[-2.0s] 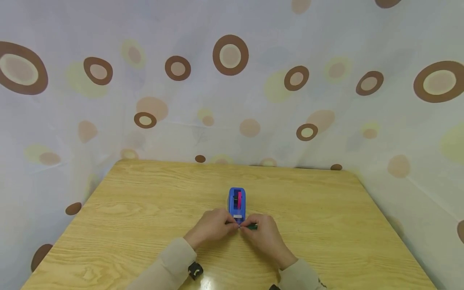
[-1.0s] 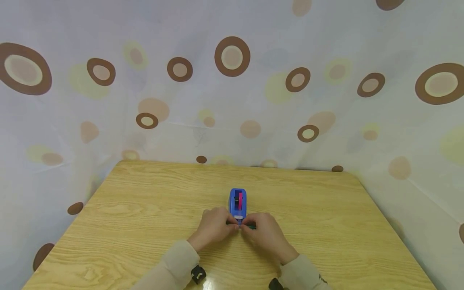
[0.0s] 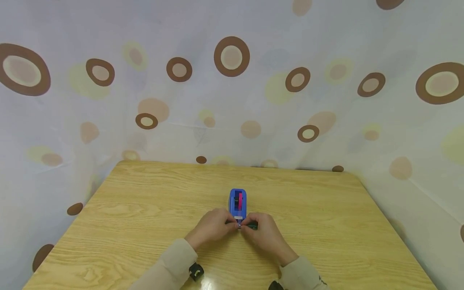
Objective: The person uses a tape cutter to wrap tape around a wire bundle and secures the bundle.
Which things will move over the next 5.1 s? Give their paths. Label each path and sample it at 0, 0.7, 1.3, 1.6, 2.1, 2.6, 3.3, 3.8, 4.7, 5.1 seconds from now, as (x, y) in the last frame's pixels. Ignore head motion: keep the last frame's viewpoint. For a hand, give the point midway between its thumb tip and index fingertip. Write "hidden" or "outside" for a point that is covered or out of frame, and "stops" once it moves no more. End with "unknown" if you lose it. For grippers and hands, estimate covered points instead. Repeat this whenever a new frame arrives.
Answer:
left hand: (243, 224) (244, 222) (244, 221) (244, 219) (243, 219) (241, 214) stops

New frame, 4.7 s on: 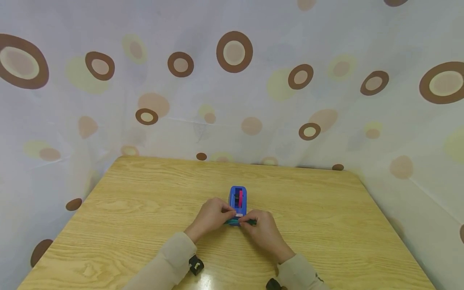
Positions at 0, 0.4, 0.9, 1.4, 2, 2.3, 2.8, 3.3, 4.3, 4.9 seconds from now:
bundle of green wires: (240, 222) (240, 222) (240, 221) (240, 222) (240, 222) (238, 226) (240, 222) (240, 214) (242, 207) (243, 208)
left hand: (241, 211) (241, 212) (241, 212) (241, 212) (241, 212) (241, 212) (241, 210) (242, 210) (246, 203) (248, 204)
right hand: (245, 220) (244, 219) (245, 220) (245, 220) (245, 220) (243, 223) (245, 220) (246, 214) (248, 207) (249, 207)

